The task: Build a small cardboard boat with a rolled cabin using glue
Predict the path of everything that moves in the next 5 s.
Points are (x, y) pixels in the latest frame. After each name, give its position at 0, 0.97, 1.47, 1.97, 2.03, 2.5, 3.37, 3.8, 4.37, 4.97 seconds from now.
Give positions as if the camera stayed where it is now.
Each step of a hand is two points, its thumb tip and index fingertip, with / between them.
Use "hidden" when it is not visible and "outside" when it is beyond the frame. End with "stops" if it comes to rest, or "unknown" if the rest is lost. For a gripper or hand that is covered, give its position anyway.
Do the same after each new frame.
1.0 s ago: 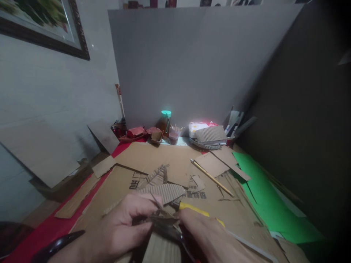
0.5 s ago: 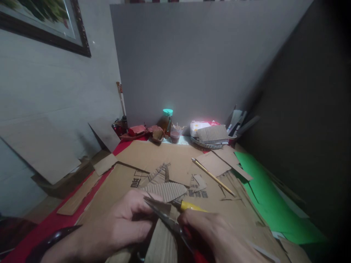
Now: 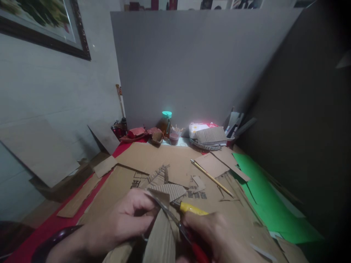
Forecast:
red-handled scissors: (181, 227) (206, 196) (210, 197) (220, 180) (218, 180) (208, 185) (201, 183) (195, 187) (228, 161) (231, 165)
rolled cardboard cabin: (158, 238) (156, 240) (161, 223) (153, 166) (156, 165) (169, 160) (202, 173) (202, 173) (202, 173) (205, 183)
left hand: (170, 220)/(164, 244) (165, 214)/(156, 231) (157, 187)/(158, 196) (145, 163)/(145, 166) (147, 161)/(147, 166) (159, 155)/(160, 159) (181, 179)/(177, 157) (180, 181)/(181, 188) (96, 145)/(96, 155) (193, 200)/(203, 159)
right hand: outside/(193, 257) (192, 210)/(196, 225) (195, 204)/(196, 216) (206, 181)/(215, 200) (203, 183)/(215, 201) (197, 194)/(203, 201) (207, 195)/(202, 186) (203, 201)/(200, 189) (223, 171)/(224, 162) (221, 160)/(219, 160)

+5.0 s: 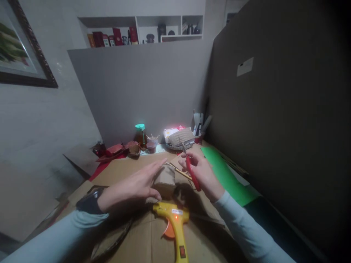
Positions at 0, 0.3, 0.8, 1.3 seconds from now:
red-handled scissors: (188, 159) (187, 158) (189, 153) (169, 169)
rolled cardboard cabin: (165, 180) (164, 178) (159, 159) (132, 186)
left hand: (161, 198)/(166, 160) (160, 192)/(169, 159) (157, 166)/(158, 141) (118, 182)/(140, 158)
right hand: (179, 157)/(180, 157) (179, 155)/(180, 155) (180, 153)/(181, 153) (158, 178)/(162, 169)

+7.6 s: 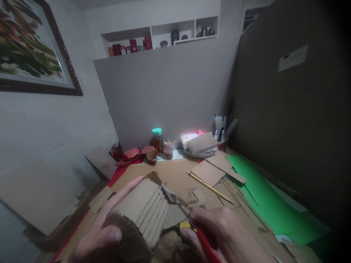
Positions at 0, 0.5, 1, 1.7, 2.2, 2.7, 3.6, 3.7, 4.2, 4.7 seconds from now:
red-handled scissors: (190, 216) (193, 207) (188, 218) (189, 214) (194, 220) (193, 218) (195, 217) (194, 216) (214, 194) (199, 202)
rolled cardboard cabin: hidden hidden (147, 229) (155, 236) (153, 238) (152, 240) outside outside outside outside
right hand: (179, 232)/(192, 232) (182, 235)/(187, 221) (188, 238)/(178, 218) (194, 238)/(189, 227) (204, 237)/(200, 242) (195, 232)/(195, 234) (195, 226)/(205, 229) (191, 228)/(205, 229) (206, 202)/(216, 208) (202, 207)/(202, 198)

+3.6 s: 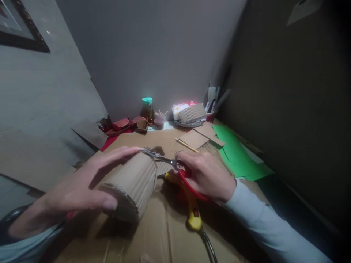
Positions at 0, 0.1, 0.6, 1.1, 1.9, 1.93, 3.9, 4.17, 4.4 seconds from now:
red-handled scissors: (177, 164) (176, 164) (194, 146) (181, 154) (176, 159) (177, 159) (190, 149) (186, 150) (182, 161)
rolled cardboard cabin: (131, 186) (134, 190) (140, 233) (161, 219) (156, 211) (156, 211) (156, 200) (142, 189) (131, 180)
left hand: (118, 200)/(142, 150) (119, 207)/(141, 149) outside/(145, 174) (150, 235)/(163, 183) (152, 163)/(160, 160) (152, 163)/(160, 160) (152, 236)/(158, 162) unknown
right hand: (176, 170)/(184, 171) (173, 171)/(184, 171) (187, 152)/(195, 157) (184, 157)/(184, 152) (184, 164)/(179, 155) (184, 164)/(179, 155) (175, 152)/(178, 150) (173, 154)/(176, 155) (166, 180)/(167, 164)

